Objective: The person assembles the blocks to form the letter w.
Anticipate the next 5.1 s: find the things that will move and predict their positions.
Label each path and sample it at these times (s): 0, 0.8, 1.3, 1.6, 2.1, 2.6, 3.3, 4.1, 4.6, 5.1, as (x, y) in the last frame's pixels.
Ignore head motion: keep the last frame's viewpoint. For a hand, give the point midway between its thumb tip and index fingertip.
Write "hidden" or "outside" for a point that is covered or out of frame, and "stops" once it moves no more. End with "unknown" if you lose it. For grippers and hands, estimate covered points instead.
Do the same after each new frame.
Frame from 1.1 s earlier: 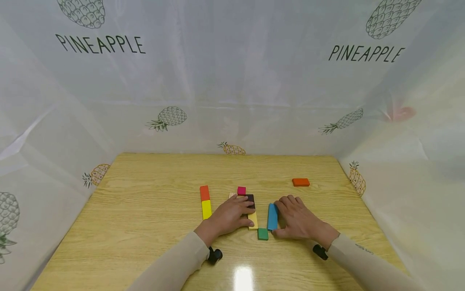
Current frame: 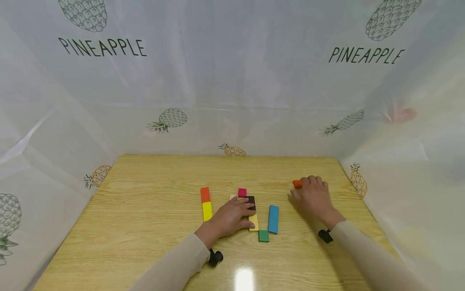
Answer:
orange rectangular block: (300, 184) (298, 185) (301, 185) (300, 184) (293, 185) (279, 191) (276, 195) stops
right hand: (301, 191) (301, 188) (308, 187) (308, 190) (300, 191) (285, 195) (281, 196) (279, 199) stops

